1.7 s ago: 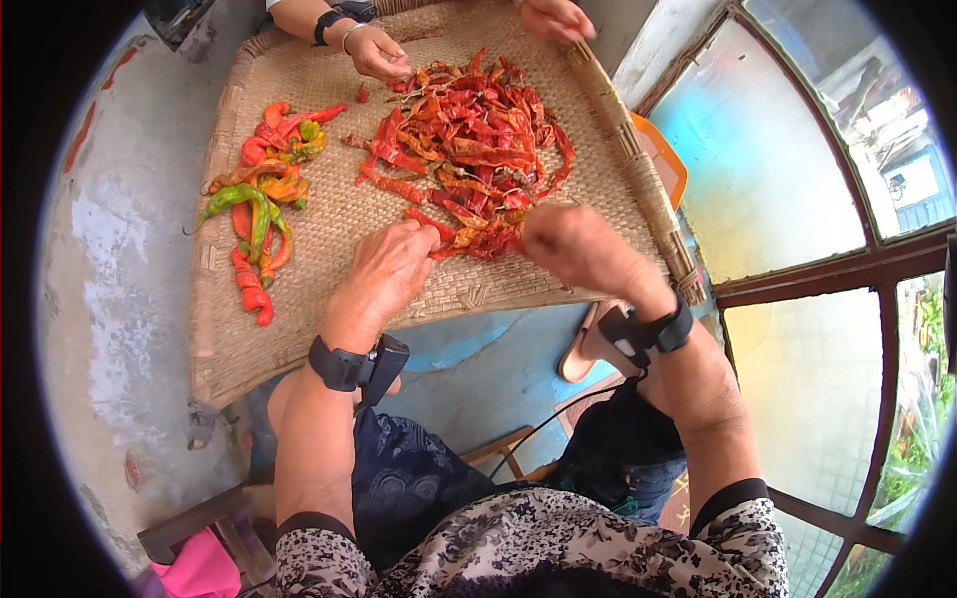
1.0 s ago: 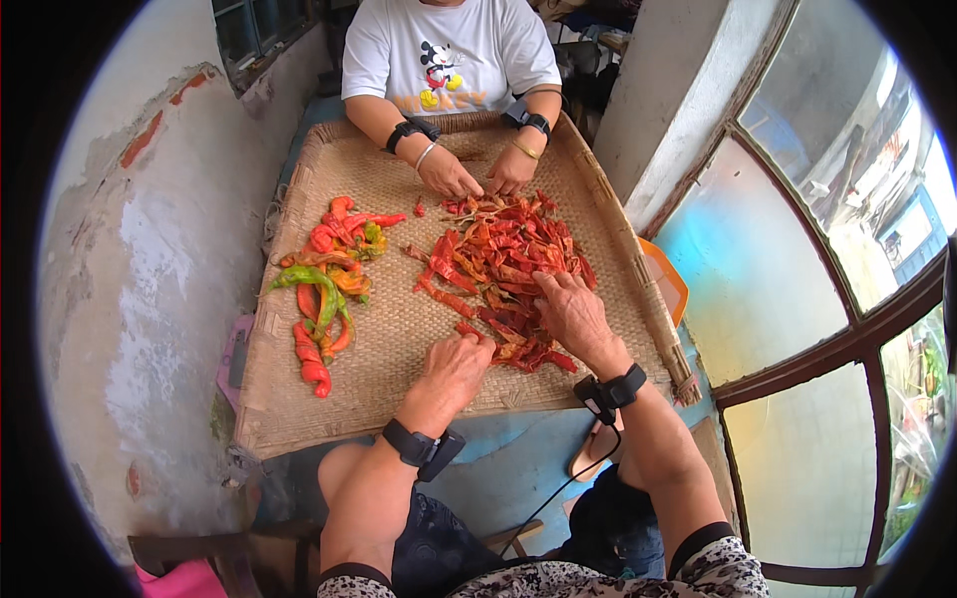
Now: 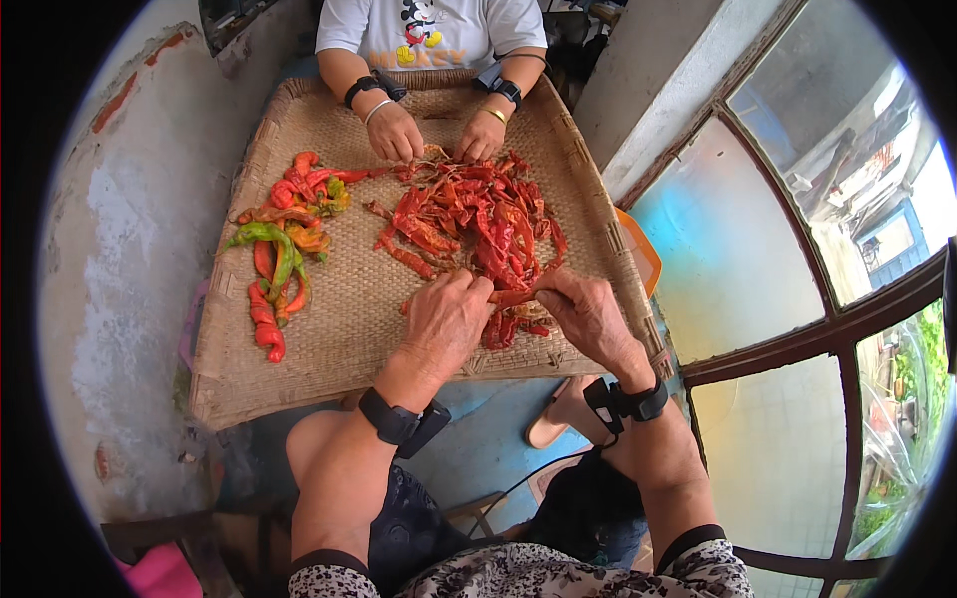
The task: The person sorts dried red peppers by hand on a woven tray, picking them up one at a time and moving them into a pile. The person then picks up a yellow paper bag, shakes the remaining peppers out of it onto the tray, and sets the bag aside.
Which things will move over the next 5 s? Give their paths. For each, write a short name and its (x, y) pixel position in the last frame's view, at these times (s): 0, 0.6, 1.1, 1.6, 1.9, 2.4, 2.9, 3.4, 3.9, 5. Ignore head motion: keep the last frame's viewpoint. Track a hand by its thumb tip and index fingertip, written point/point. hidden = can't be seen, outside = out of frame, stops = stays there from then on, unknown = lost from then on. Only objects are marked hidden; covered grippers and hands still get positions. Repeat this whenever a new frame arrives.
dried red pepper: (511, 296) (631, 241) hidden hidden hidden hidden hidden hidden hidden hidden
dried red pepper: hidden (508, 230) (512, 229) (562, 241) (645, 223) hidden hidden hidden hidden hidden
left hand: (487, 302)/(484, 283) (470, 308)/(471, 293) (478, 310)/(485, 278) (468, 312)/(473, 289) (468, 312)/(474, 288) (473, 311)/(477, 291) (477, 314)/(478, 296) (480, 315)/(480, 295) (479, 315)/(481, 296) (465, 241)/(444, 216)
right hand: (544, 292)/(543, 283) (620, 240)/(631, 220) (512, 239)/(524, 218) (566, 246)/(563, 233) (648, 214)/(644, 213) (564, 268)/(556, 257) (565, 269)/(560, 265) (563, 273)/(563, 266) (631, 223)/(635, 214) (488, 251)/(481, 212)

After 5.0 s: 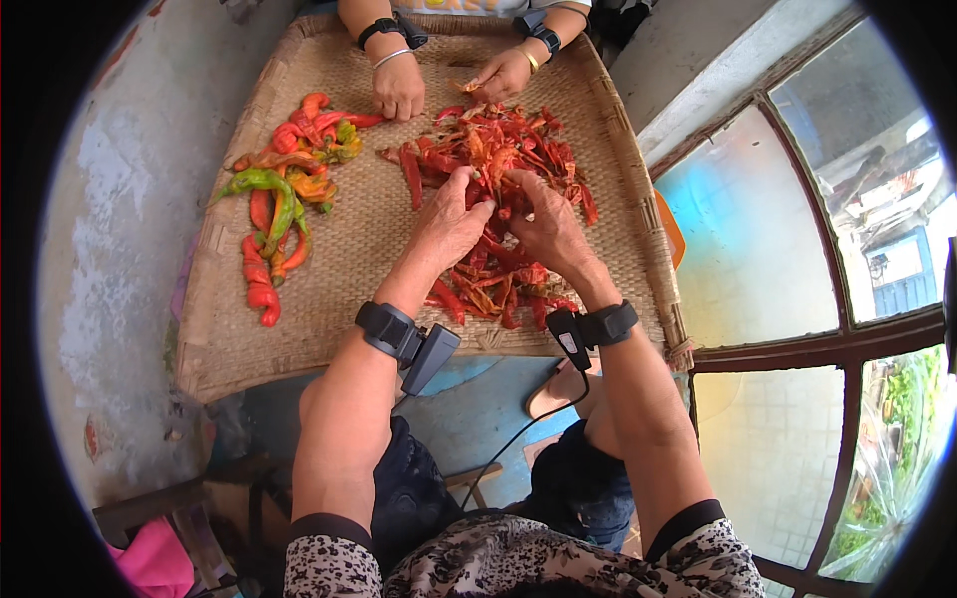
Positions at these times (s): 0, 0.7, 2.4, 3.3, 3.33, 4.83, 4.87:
dried orange-red pepper: hidden (549, 266) (549, 266) (566, 259) (567, 257) hidden hidden
left hand: (489, 198)/(467, 168) (516, 250)/(522, 241) (514, 271)/(521, 259) (518, 282)/(539, 266) (519, 283)/(540, 266) (495, 276)/(512, 265) (496, 278)/(515, 264)
right hand: (514, 211)/(510, 167) (600, 247)/(596, 223) (642, 218)/(637, 224) (565, 270)/(560, 246) (571, 267)/(564, 244) (605, 221)/(605, 210) (593, 223)/(595, 215)

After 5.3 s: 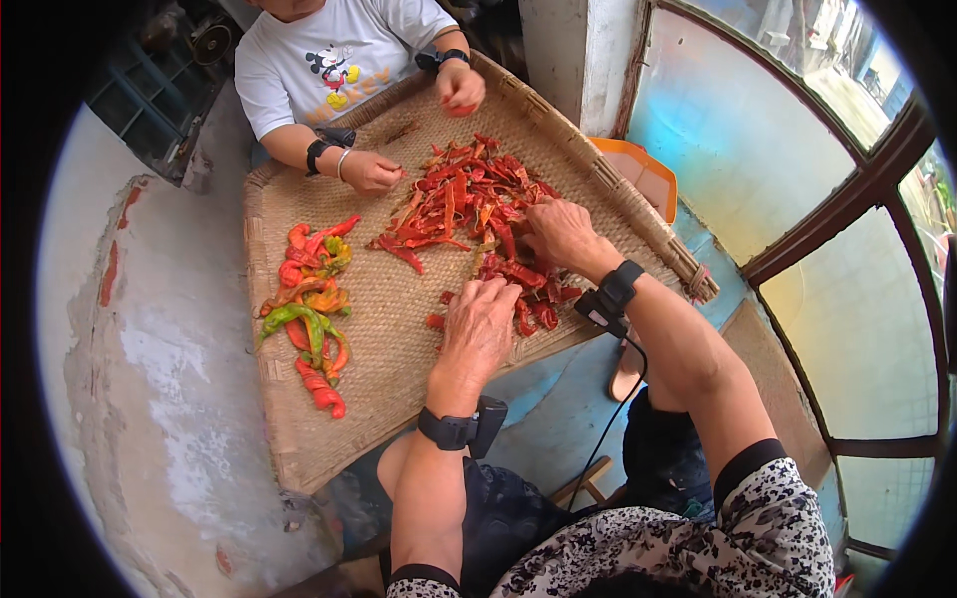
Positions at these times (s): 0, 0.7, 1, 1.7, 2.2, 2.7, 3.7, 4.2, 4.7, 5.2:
dried red pepper with stem: hidden (502, 199) (476, 251) (471, 253) (460, 250) (477, 248) hidden hidden hidden hidden
dried red pepper: hidden hidden hidden hidden hidden hidden hidden (529, 211) (605, 149) hidden
left hand: (505, 308)/(516, 282) (496, 279)/(478, 248) (473, 251)/(475, 246) (471, 244)/(470, 242) (464, 244)/(463, 242) (473, 243)/(472, 238) (482, 266)/(461, 242) (502, 254)/(495, 228) (495, 253)/(489, 234) (489, 253)/(482, 230)
right hand: (528, 230)/(537, 221) (504, 217)/(512, 216) (501, 266)/(508, 256) (528, 260)/(529, 247) (537, 191)/(545, 155) (567, 179)/(567, 163) (528, 220)/(526, 204) (563, 223)/(557, 218) (600, 159)/(601, 137) (530, 230)/(524, 226)

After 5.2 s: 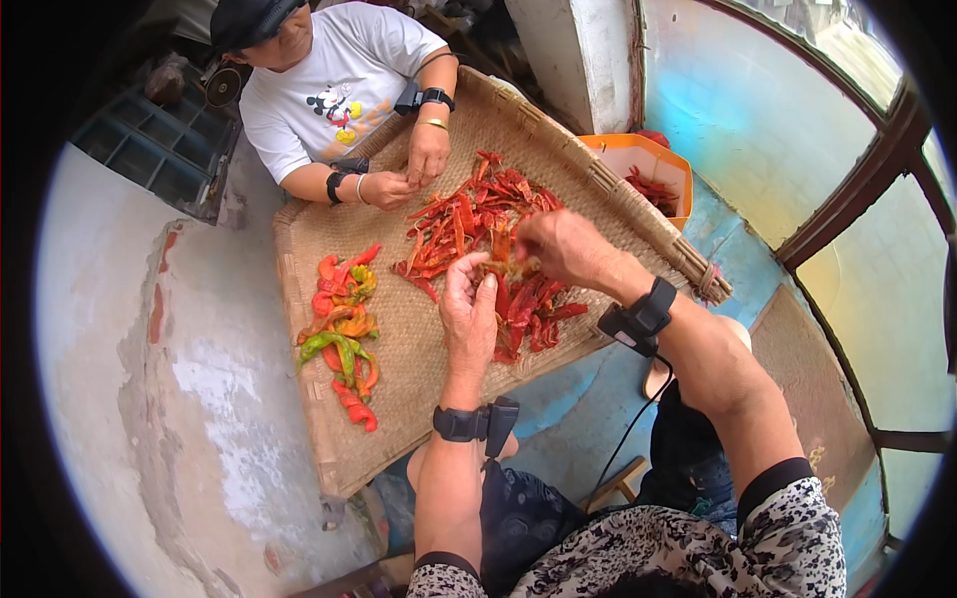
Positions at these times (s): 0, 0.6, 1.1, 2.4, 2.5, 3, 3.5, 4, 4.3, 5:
dried yellow-green pepper: (507, 268) (499, 270) (515, 274) (495, 267) (495, 267) (480, 267) (499, 267) (506, 270) (499, 269) (498, 265)
dried red pepper: (517, 248) (644, 128) hidden hidden hidden hidden hidden hidden hidden hidden
dried red pepper: hidden hidden hidden hidden hidden (559, 214) (607, 139) hidden hidden hidden
left hand: (492, 274)/(484, 253) (497, 279)/(490, 263) (494, 286)/(488, 268) (478, 281)/(468, 265) (478, 282)/(468, 266) (471, 282)/(462, 266) (483, 281)/(474, 264) (488, 284)/(478, 269) (480, 283)/(469, 266) (487, 279)/(478, 264)
right hand: (534, 246)/(527, 242) (619, 131)/(639, 115) (536, 241)/(535, 229) (608, 134)/(600, 139) (601, 154)/(599, 155) (576, 225)/(581, 221) (614, 128)/(610, 132) (546, 252)/(528, 249) (555, 244)/(546, 241) (575, 202)/(576, 200)

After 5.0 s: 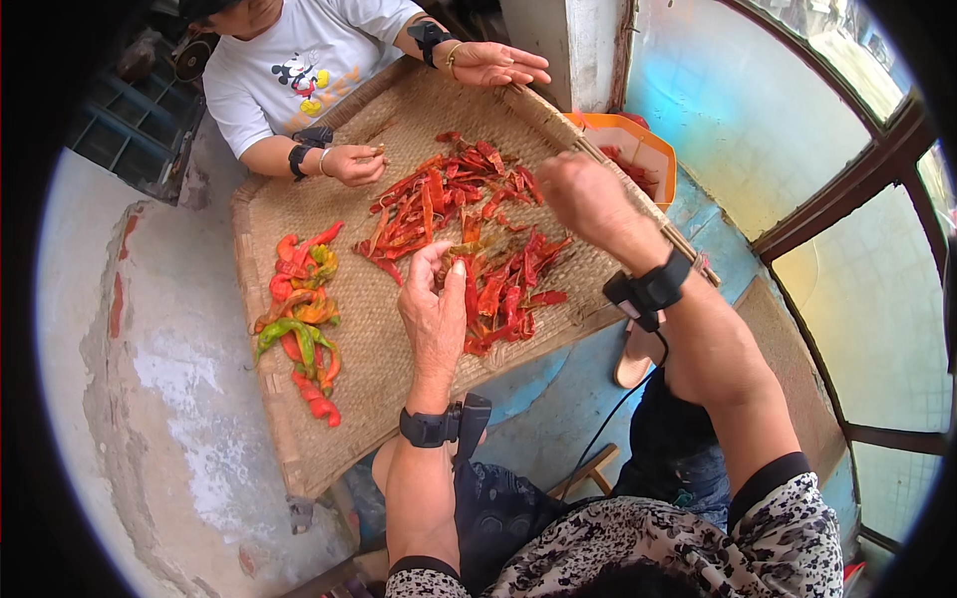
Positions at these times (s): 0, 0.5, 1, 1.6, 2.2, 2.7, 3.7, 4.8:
dried yellow-green pepper: (470, 248) (458, 251) (450, 247) (445, 249) (509, 264) (481, 236) hidden hidden
left hand: (457, 263)/(447, 246) (441, 270)/(429, 250) (439, 265)/(425, 246) (431, 268)/(418, 251) (489, 266)/(482, 251) (458, 252)/(459, 245) (513, 289)/(497, 257) (492, 290)/(488, 261)
right hand: (554, 182)/(555, 180) (521, 216)/(521, 213) (536, 173)/(524, 150) (498, 238)/(486, 224) (544, 197)/(535, 196) (575, 137)/(583, 110) (618, 120)/(615, 113) (599, 130)/(594, 119)

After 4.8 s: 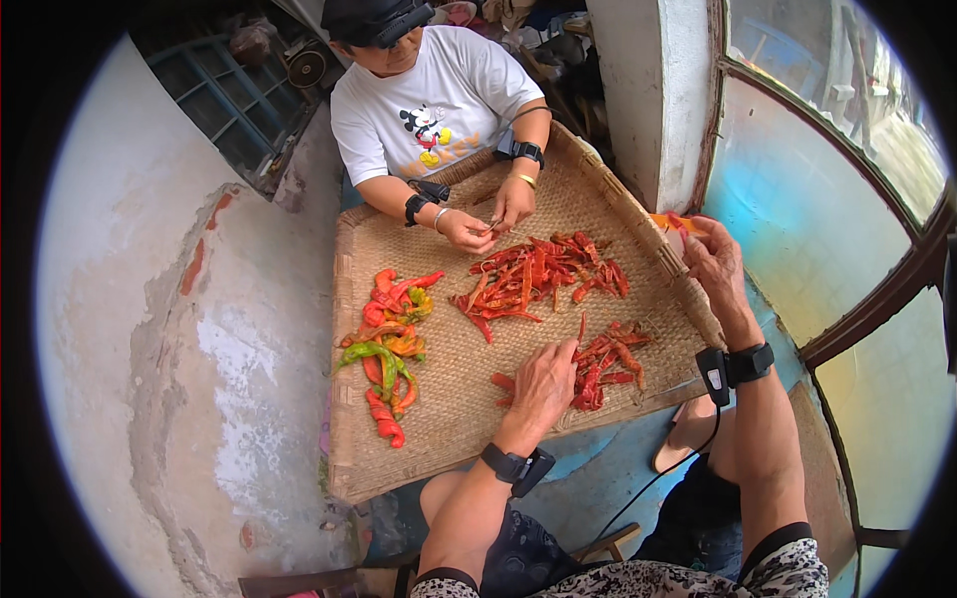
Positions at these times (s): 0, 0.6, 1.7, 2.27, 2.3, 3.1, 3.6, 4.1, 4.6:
dried orange-red pepper: hidden hidden (575, 328) (646, 251) (648, 242) hidden hidden hidden hidden
small dried red pepper: hidden hidden hidden hidden hidden (609, 328) (609, 328) (590, 315) (588, 332)
left hand: (568, 362)/(570, 337) (566, 361)/(567, 343) (593, 353)/(575, 325) (582, 343)/(580, 340) (579, 341)/(577, 340) (550, 332)/(553, 331) (564, 334)/(566, 332) (563, 335)/(564, 333) (545, 318)/(559, 320)
right hand: (681, 239)/(678, 228) (625, 341)/(626, 331) (610, 333)/(601, 319) (675, 258)/(668, 246) (678, 252)/(671, 241) (621, 319)/(616, 309) (644, 289)/(638, 279) (622, 309)/(619, 302) (599, 321)/(590, 306)

